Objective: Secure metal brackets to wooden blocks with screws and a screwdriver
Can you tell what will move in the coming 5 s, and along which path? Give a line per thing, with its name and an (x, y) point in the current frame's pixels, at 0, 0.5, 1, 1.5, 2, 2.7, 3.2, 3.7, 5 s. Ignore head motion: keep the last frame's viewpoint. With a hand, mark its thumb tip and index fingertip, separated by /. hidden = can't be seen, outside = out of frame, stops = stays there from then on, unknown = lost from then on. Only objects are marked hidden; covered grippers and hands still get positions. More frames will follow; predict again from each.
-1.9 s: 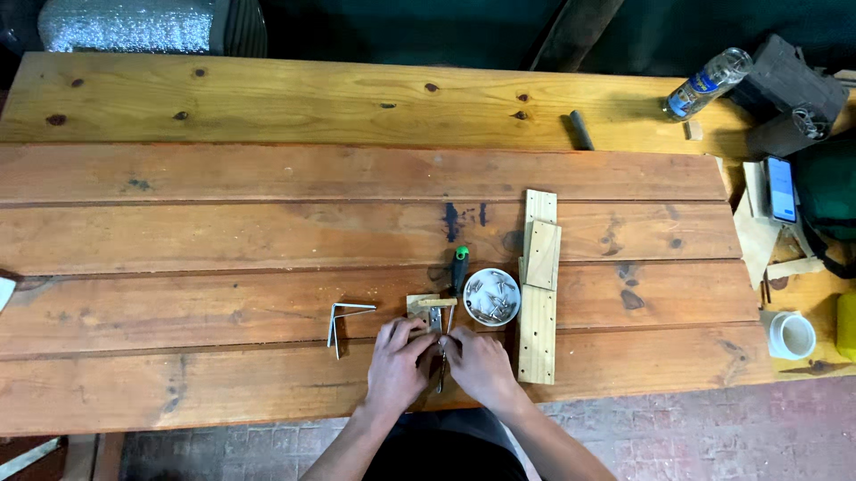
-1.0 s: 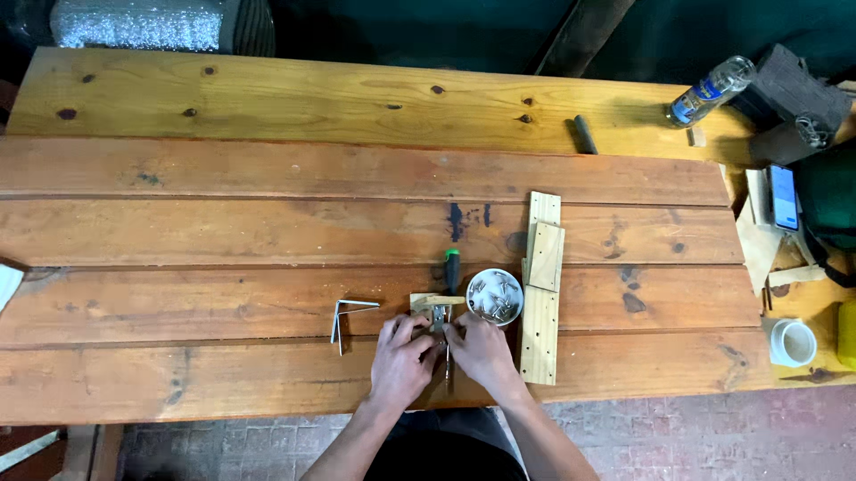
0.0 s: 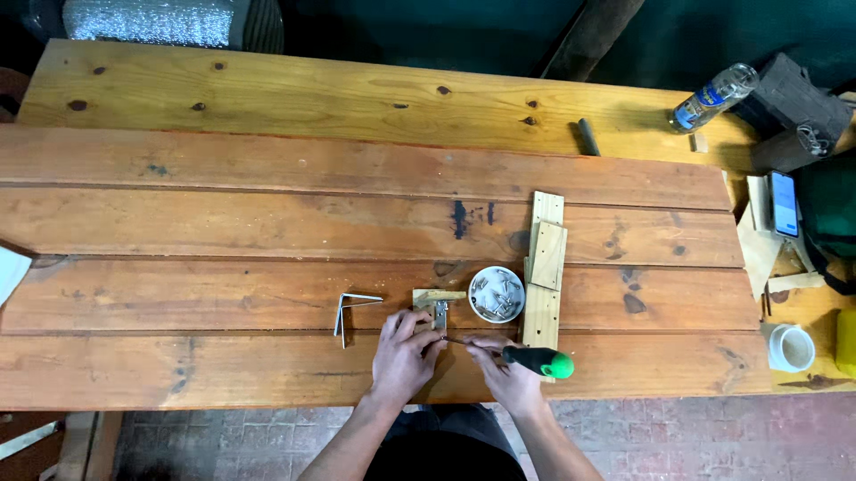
screwdriver with green and black handle: (530, 358) (506, 358) (512, 349) (491, 373) (497, 372) (492, 364) (491, 357) (490, 358) (502, 347)
right hand: (470, 350)/(472, 343) (455, 354)/(462, 343) (462, 350)/(469, 341) (451, 360)/(459, 352) (452, 360)/(460, 353) (453, 356)/(458, 348) (458, 350)/(457, 344) (451, 356)/(454, 349) (459, 345)/(458, 340)

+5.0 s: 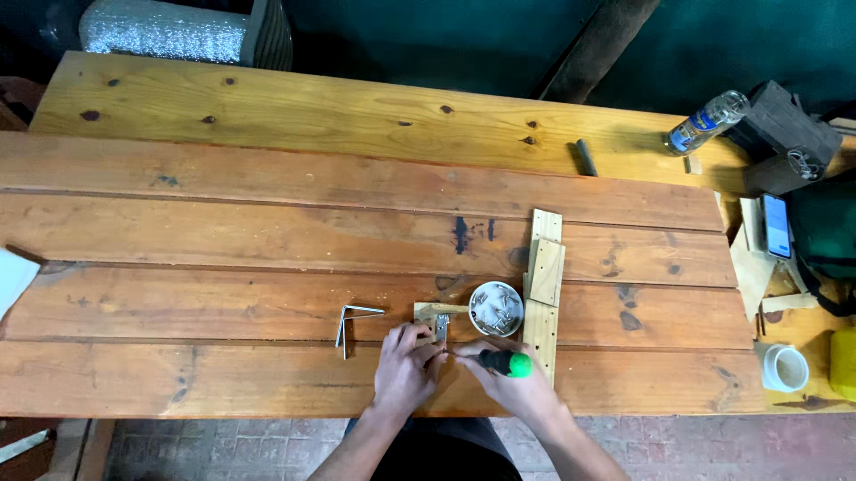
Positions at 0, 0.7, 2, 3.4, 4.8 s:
screwdriver with green and black handle: (500, 361) (494, 364) (461, 304) (460, 299) (538, 329)
left hand: (443, 352)/(443, 346) (443, 353)/(444, 345) (450, 349)/(449, 347) (442, 339)/(442, 330) (449, 329)/(448, 326)
right hand: (459, 358)/(458, 353) (451, 359)/(465, 364) (455, 366)/(471, 351) (456, 326)/(456, 338) (498, 336)/(497, 334)

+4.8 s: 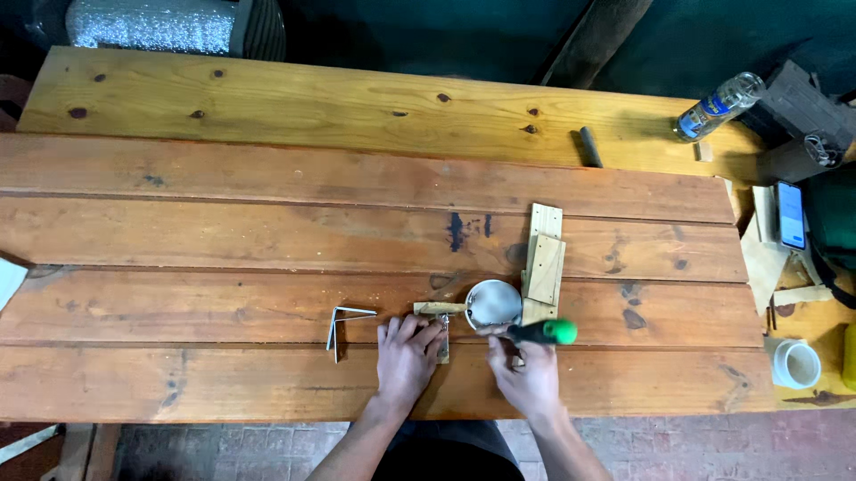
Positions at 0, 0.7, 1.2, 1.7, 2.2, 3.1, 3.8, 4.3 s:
screwdriver with green and black handle: (535, 333) (502, 347) (498, 337) (479, 343) (471, 350) (480, 322) (469, 294) (454, 296)
L-shaped wooden assembly with bracket: (436, 313) (435, 314) (436, 313) (436, 313) (436, 313) (436, 312) (439, 319) (442, 342)
left hand: (444, 331)/(443, 328) (444, 334)/(443, 324) (445, 333)/(444, 321) (444, 333)/(445, 322) (444, 334)/(445, 324) (444, 333)/(439, 334) (420, 331)/(423, 320) (450, 321)/(450, 315)
right hand: (493, 339)/(492, 338) (479, 340)/(463, 337) (471, 336)/(464, 330) (458, 343)/(452, 335) (445, 346)/(462, 338) (444, 328)/(466, 331) (461, 345)/(475, 345) (456, 341)/(467, 339)

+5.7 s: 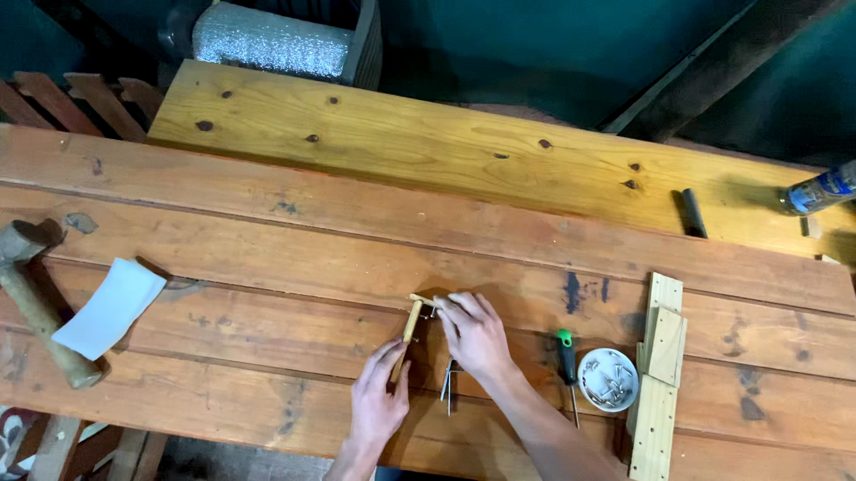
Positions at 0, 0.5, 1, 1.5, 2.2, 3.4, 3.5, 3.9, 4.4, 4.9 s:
short drilled wooden block: (666, 345) (666, 345) (676, 350) (658, 347) (535, 402) (535, 422) stops
metal L-bracket: (451, 378) (451, 378) (451, 378) (451, 378) (451, 378) (524, 433) (533, 422) (520, 397) (526, 396) (532, 396)
left hand: (405, 364)/(406, 346) (434, 385)/(426, 357) (632, 400)/(637, 380) (668, 386)/(655, 357) (520, 428)/(517, 409) (519, 405)/(510, 401) (540, 405)/(531, 401) (517, 433)/(507, 396) (529, 435)/(526, 409) (529, 435)/(531, 409)
right hand: (442, 311)/(435, 299) (474, 339)/(477, 324) (648, 387)/(647, 378) (672, 388)/(684, 376) (559, 446)/(561, 418) (534, 406)/(532, 385) (541, 407)/(539, 397) (526, 383)/(526, 378) (534, 380)/(532, 378) (548, 389)/(548, 374)

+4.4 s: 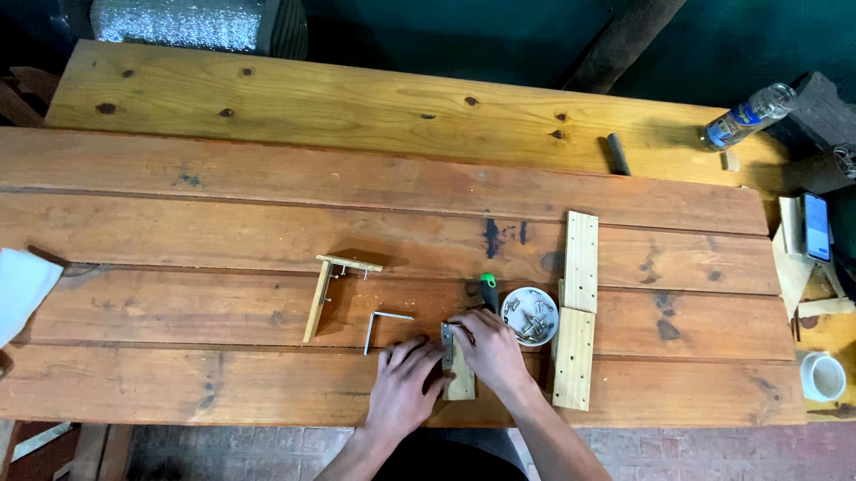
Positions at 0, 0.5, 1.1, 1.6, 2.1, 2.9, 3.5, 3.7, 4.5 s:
long drilled wooden block: (574, 358) (574, 358) (578, 347) (572, 354) (519, 345) (476, 302) (480, 282) (480, 283) (475, 288)
metal L-bracket: (447, 341) (451, 339) (453, 339) (453, 339) (453, 339) (452, 330) (460, 313) stops
left hand: (451, 377)/(446, 353) (450, 376)/(450, 351) (557, 384)/(556, 357) (561, 391)/(542, 355) (484, 373)/(484, 366) (452, 330)/(445, 306) (462, 325)/(463, 313) (462, 327)/(466, 314) (451, 323)/(457, 311)
right hand: (454, 325)/(452, 323) (465, 331)/(465, 316) (570, 366)/(593, 351) (582, 372)/(591, 357) (562, 339)/(578, 295) (476, 311)/(475, 295) (470, 299)/(476, 283) stops

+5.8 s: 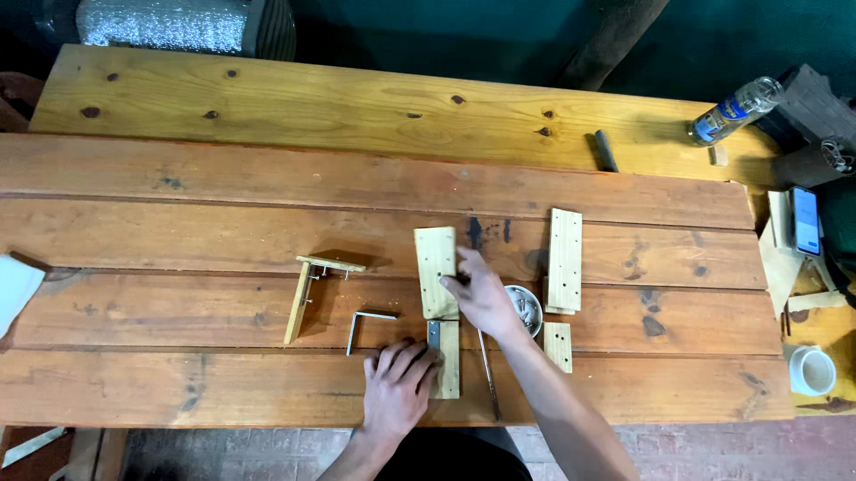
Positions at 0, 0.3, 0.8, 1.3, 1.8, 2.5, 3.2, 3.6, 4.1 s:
screwdriver with green and black handle: (487, 367) (477, 370) (479, 303) (479, 303) (479, 303) (479, 303) (479, 304) (510, 298) (551, 379)
metal L-bracket: (433, 334) (434, 333) (448, 330) stops
left hand: (434, 366)/(435, 354) (435, 365)/(436, 351) (449, 359)/(450, 348) (451, 359)/(451, 345) (449, 357)/(452, 346) (445, 357)/(451, 352) (451, 356)/(453, 351) stops
right hand: (442, 278)/(452, 273) (443, 284)/(450, 261) (517, 321)/(514, 314) (518, 321)/(516, 318) (507, 324)/(507, 321) (458, 357)/(456, 355) (477, 353)/(485, 343) (489, 355)/(489, 357) (496, 369)/(494, 361)

